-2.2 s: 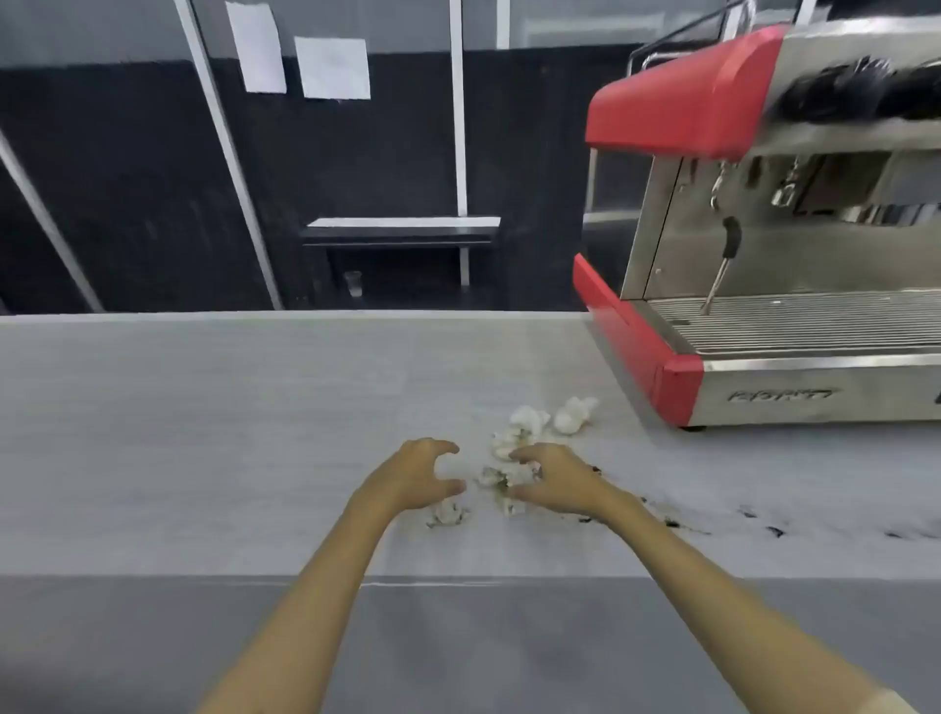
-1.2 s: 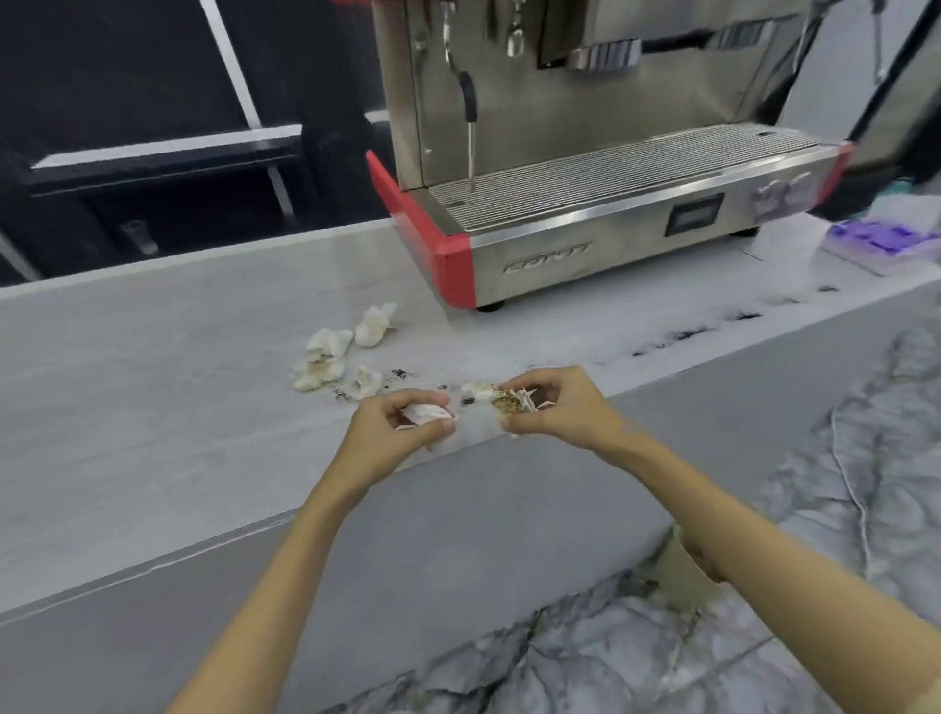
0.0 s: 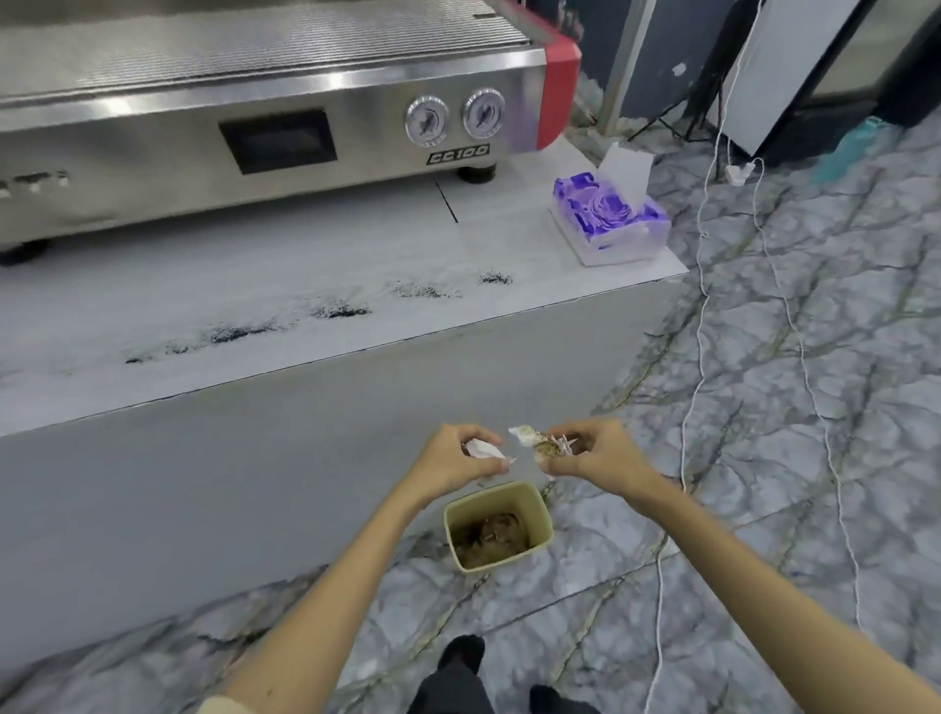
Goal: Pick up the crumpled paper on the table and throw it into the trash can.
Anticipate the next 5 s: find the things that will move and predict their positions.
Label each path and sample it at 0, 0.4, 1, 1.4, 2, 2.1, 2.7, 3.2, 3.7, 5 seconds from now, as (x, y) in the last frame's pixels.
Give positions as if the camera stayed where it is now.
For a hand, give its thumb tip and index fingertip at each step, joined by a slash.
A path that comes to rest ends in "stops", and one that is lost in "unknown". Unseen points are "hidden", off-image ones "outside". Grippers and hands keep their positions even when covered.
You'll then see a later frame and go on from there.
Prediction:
small crumpled white paper: (485, 449) (490, 501) (488, 537) (487, 563) hidden hidden hidden hidden hidden hidden
crumpled brown-stained paper: (541, 440) (528, 480) (501, 541) stops
crumpled stained paper: outside outside outside outside outside outside outside outside outside (531, 417)
small crumpled white paper: outside outside outside outside outside outside outside outside outside (580, 410)
left hand: (512, 464)/(506, 447) (511, 507)/(500, 496) (488, 532)/(484, 519) (445, 496)/(444, 493) outside outside outside outside outside (547, 435)/(550, 412)
right hand: (540, 468)/(542, 439) (527, 497)/(529, 480) (503, 525)/(512, 513) (509, 489)/(509, 480) outside outside outside outside outside (573, 427)/(575, 410)

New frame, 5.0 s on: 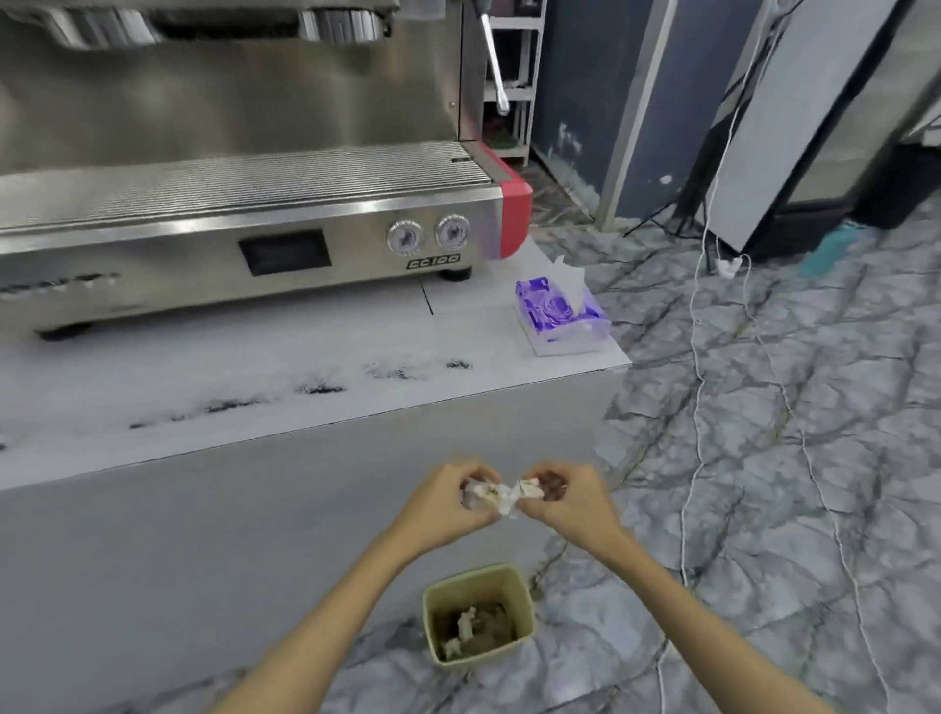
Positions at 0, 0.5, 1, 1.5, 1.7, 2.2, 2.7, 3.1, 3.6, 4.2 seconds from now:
crumpled stained paper: (488, 493) (485, 587) (480, 614) hidden hidden hidden hidden hidden hidden hidden
small crumpled white paper: (529, 487) (519, 572) (500, 625) hidden hidden hidden hidden hidden hidden hidden
crumpled white paper: outside outside outside outside outside outside outside outside outside (46, 392)
crumpled white paper: outside outside outside outside outside outside outside outside outside (113, 426)
left hand: (497, 510)/(501, 488) (492, 598)/(486, 580) (481, 602)/(476, 589) (403, 495)/(400, 485) (250, 468)/(255, 454) outside outside outside outside (6, 416)/(16, 379)
right hand: (522, 504)/(523, 487) (515, 581)/(518, 569) (505, 594)/(504, 574) (444, 500)/(444, 485) (312, 461)/(311, 452) outside outside outside outside (36, 443)/(56, 412)

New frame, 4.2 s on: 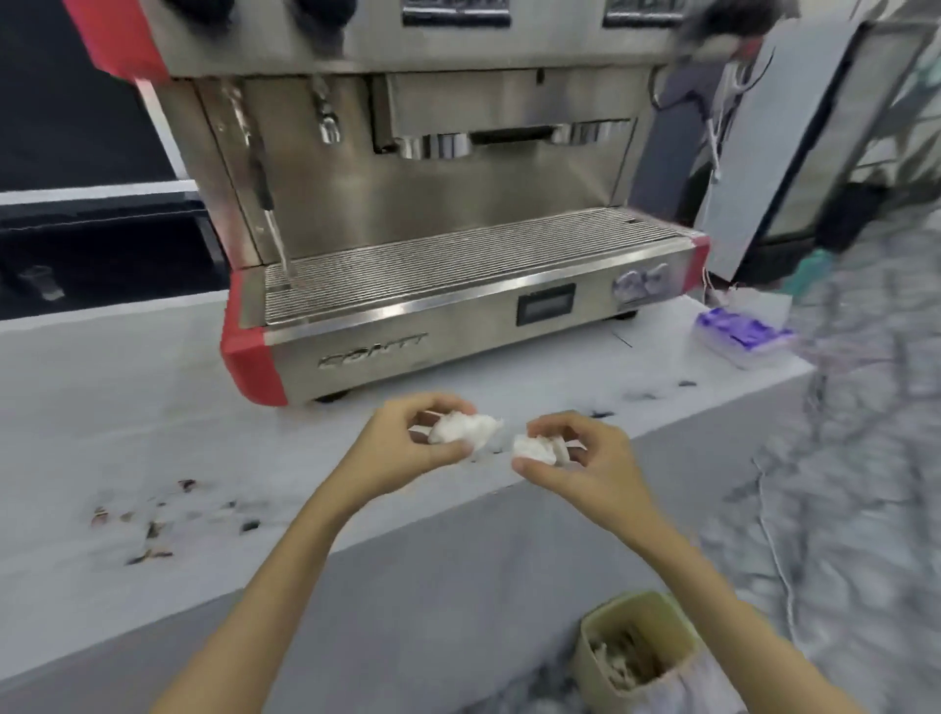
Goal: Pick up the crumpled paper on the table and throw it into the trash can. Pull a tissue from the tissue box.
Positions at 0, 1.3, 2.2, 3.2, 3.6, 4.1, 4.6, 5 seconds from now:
crumpled white paper: (463, 430) (734, 537) (670, 642) hidden hidden hidden hidden hidden
crumpled white paper: (540, 449) (783, 515) (669, 627) hidden hidden hidden hidden hidden
white tissue sheet: (762, 308) (762, 308) hidden hidden (772, 307) (798, 272) (828, 215) (718, 279)
left hand: (472, 448)/(478, 416) (751, 545)/(742, 525) (651, 609)/(645, 603) (752, 310)/(743, 312) (737, 335)/(716, 314) (731, 339)/(710, 317) (816, 249)/(773, 234) (717, 284)/(698, 276)
right hand: (516, 465)/(526, 438) (775, 523)/(787, 512) (674, 603)/(673, 604) (757, 287)/(790, 295) (764, 290)/(803, 276) (803, 223)/(839, 226) (841, 182)/(827, 190) (723, 223)/(750, 220)

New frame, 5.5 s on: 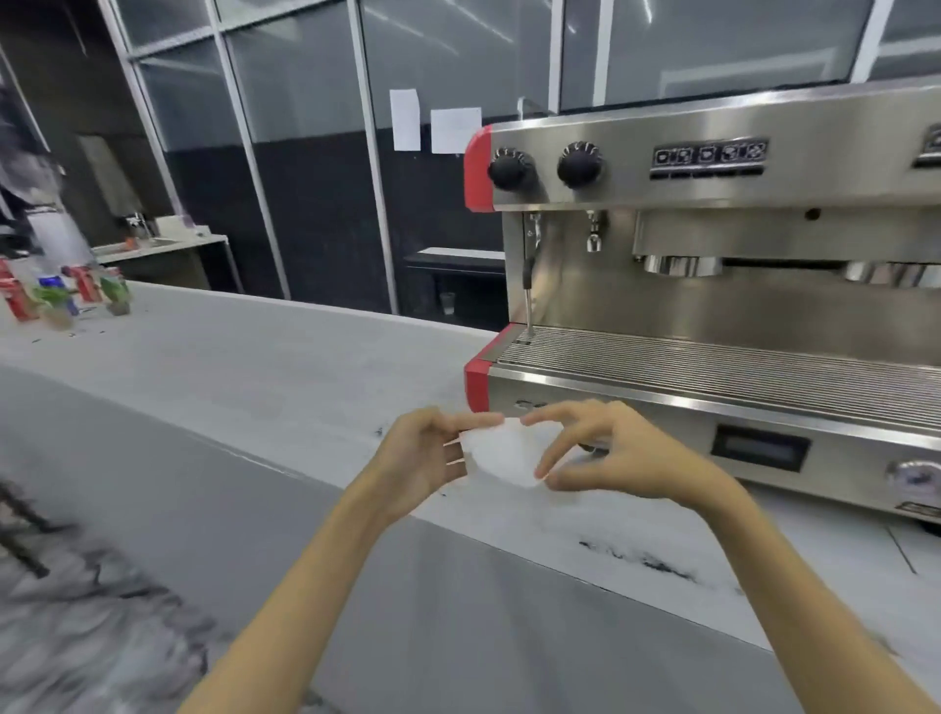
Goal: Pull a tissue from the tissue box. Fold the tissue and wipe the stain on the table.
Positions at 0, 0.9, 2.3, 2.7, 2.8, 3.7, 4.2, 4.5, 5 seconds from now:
white tissue sheet: (510, 449) (329, 337) (386, 384) (389, 387) (390, 385) (397, 372) (409, 405) (387, 428) (404, 401)
left hand: (462, 425)/(505, 426) (314, 339)/(317, 329) (375, 374)/(376, 381) (382, 378)/(385, 379) (384, 374)/(388, 376) (385, 362)/(394, 367) (396, 394)/(407, 399) (375, 416)/(387, 422) (390, 390)/(399, 396)
right hand: (544, 487)/(533, 479) (352, 352)/(338, 338) (398, 380)/(402, 391) (402, 383)/(401, 384) (404, 379)/(403, 381) (414, 369)/(409, 372) (429, 406)/(422, 406) (406, 433)/(398, 434) (421, 402)/(414, 403)

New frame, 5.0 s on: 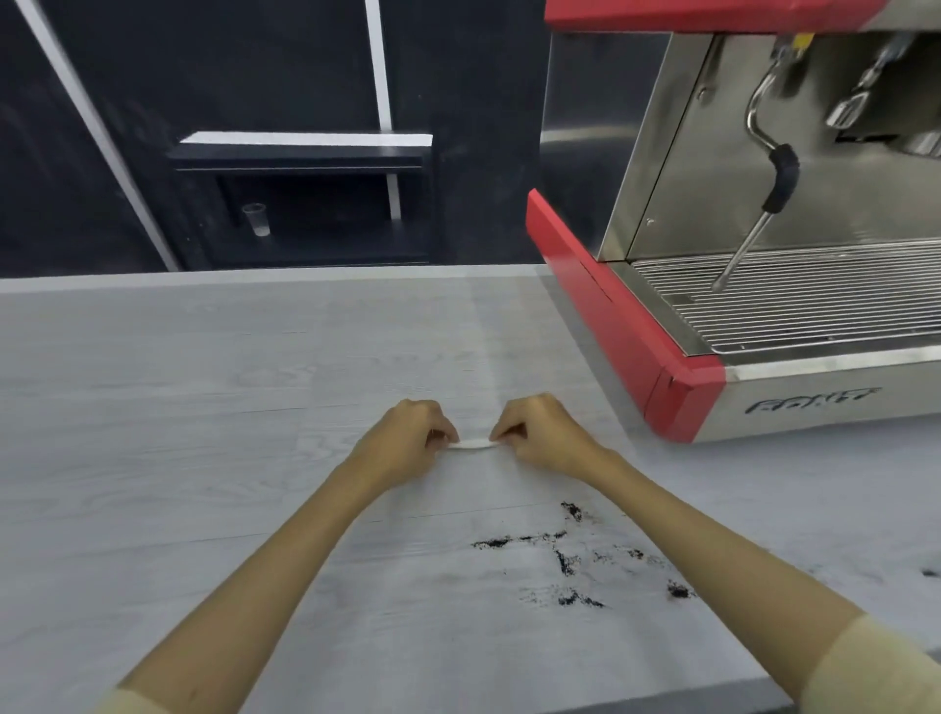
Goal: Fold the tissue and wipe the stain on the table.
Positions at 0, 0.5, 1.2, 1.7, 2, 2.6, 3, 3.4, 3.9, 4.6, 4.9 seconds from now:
white tissue sheet: (473, 443) (417, 534) (545, 590) (496, 493) (528, 510) (555, 566) (529, 547) (522, 574) (575, 585) (645, 571) (620, 558)
left hand: (439, 433)/(456, 435) (384, 551)/(403, 541) (517, 620)/(530, 605) (459, 497)/(474, 495) (491, 513)/(508, 507) (519, 568)/(537, 565) (491, 550)/(510, 547) (500, 602)/(514, 591) (572, 617)/(573, 605) (641, 602)/(643, 588) (611, 599)/(616, 587)
right hand: (510, 435)/(494, 439) (453, 501)/(433, 513) (570, 546)/(556, 566) (534, 471)/(515, 482) (567, 488)/(543, 495) (596, 538)/(571, 545) (572, 516)/(547, 530) (553, 529)/(534, 548) (585, 530)/(570, 554) (656, 520)/(637, 542) (634, 509)/(619, 529)

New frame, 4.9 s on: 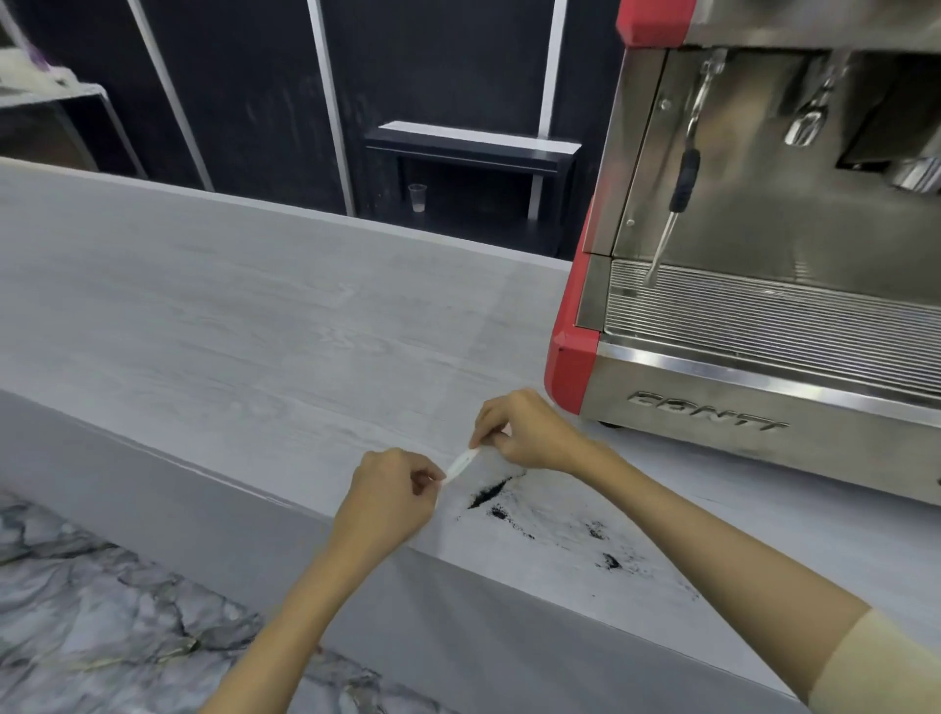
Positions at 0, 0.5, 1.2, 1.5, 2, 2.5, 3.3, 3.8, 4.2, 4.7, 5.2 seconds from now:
white tissue sheet: (460, 464) (469, 423) (448, 424) (409, 429) (369, 408) (377, 467) (496, 494) (547, 515) (622, 542) (736, 591) (699, 551)
left hand: (431, 479)/(444, 479) (438, 414)/(451, 416) (411, 415)/(426, 418) (376, 421)/(392, 423) (335, 414)/(348, 416) (348, 478)/(358, 481) (469, 507)/(481, 510) (525, 535)/(538, 538) (600, 562)/(613, 568) (699, 602)/(720, 603) (642, 547)/(658, 557)
right hand: (496, 440)/(475, 448) (511, 422)/(489, 421) (489, 419)/(469, 419) (455, 426)/(430, 425) (413, 391)/(390, 397) (416, 439)/(395, 454) (530, 464)/(505, 476) (573, 482)/(550, 494) (645, 507)/(622, 519) (768, 554)/(737, 567) (740, 528)/(710, 543)

